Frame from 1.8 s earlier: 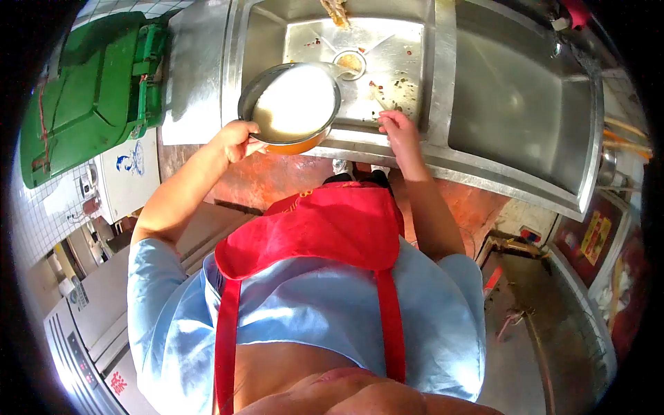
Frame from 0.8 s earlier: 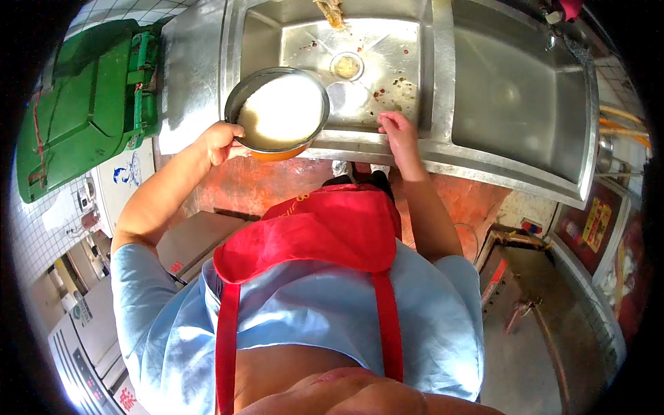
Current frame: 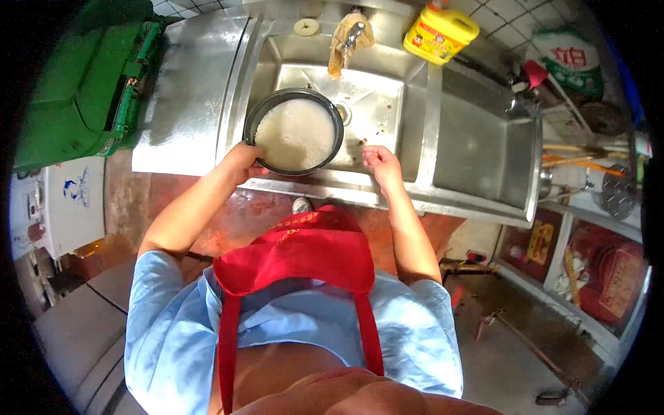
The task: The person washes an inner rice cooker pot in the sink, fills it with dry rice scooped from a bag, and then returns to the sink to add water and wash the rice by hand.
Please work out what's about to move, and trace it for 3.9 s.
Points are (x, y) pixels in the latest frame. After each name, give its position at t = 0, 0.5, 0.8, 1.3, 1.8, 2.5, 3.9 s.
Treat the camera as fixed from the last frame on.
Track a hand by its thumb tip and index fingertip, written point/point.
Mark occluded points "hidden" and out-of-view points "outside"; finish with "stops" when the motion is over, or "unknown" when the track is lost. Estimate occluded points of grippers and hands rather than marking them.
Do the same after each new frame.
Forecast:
inner rice cooker pot with rice: (294, 132) (325, 91) (332, 78) (336, 75) (335, 75) (336, 74) (312, 106)
left hand: (266, 153)/(269, 149) (306, 109)/(308, 108) (315, 92)/(317, 91) (319, 93)/(318, 88) (318, 94)/(317, 87) (318, 94)/(316, 86) (295, 126)/(290, 121)
right hand: (367, 152)/(364, 149) (343, 39)/(359, 37) (357, 46)/(365, 37) (373, 36)/(365, 28) (374, 37)/(365, 28) (371, 31)/(366, 30) (349, 22)/(350, 35)

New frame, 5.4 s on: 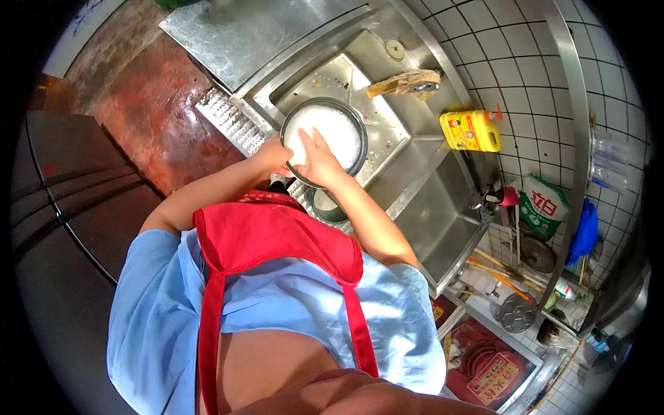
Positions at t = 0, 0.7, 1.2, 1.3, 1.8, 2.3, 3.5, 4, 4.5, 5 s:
right hand: (296, 169)/(304, 131) (322, 142)/(322, 144) (303, 168)/(311, 141) (301, 171)/(306, 143) (311, 156)/(313, 153) (300, 149)/(300, 138) (311, 170)/(301, 161) (321, 172)/(315, 155) (309, 171)/(311, 147) (303, 160)/(304, 135)

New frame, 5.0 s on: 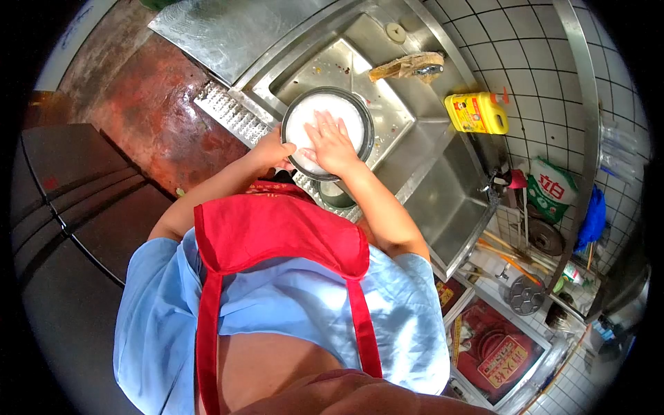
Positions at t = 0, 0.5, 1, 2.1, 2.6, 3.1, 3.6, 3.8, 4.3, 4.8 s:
inner rice cooker pot with rice: (328, 133) (326, 133) (326, 133) (322, 136) (332, 129) (374, 92) (383, 85) stops
left hand: (295, 147)/(293, 130) (296, 146)/(293, 130) (294, 148)/(292, 127) (293, 153)/(294, 141) (302, 141)/(307, 132) (354, 99)/(352, 91) (362, 90)/(359, 84) stops
right hand: (308, 151)/(308, 125) (311, 145)/(310, 131) (313, 154)/(309, 131) (335, 157)/(330, 144) (393, 141)/(392, 130) (427, 76)/(435, 80) (427, 81)/(434, 73) (429, 78)/(437, 73) (434, 66)/(438, 73) (434, 62)/(430, 74)

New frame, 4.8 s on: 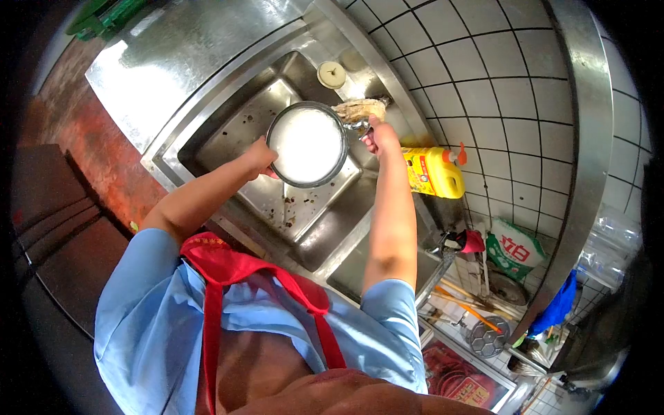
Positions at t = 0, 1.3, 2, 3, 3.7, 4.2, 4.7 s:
inner rice cooker pot with rice: (307, 144) (233, 217) (231, 219) (220, 227) (235, 216) (155, 199) (44, 156)
left hand: (278, 156)/(279, 140) (198, 235)/(204, 215) (199, 240)/(207, 220) (193, 243)/(199, 220) (196, 239)/(194, 214) (126, 238)/(132, 206) (29, 194)/(30, 168)
right hand: (371, 114)/(366, 129) (358, 126)/(369, 128) (220, 252)/(220, 229) (240, 245)/(234, 241) (282, 202)/(284, 198) (198, 176)/(204, 157) (67, 120)/(70, 108)

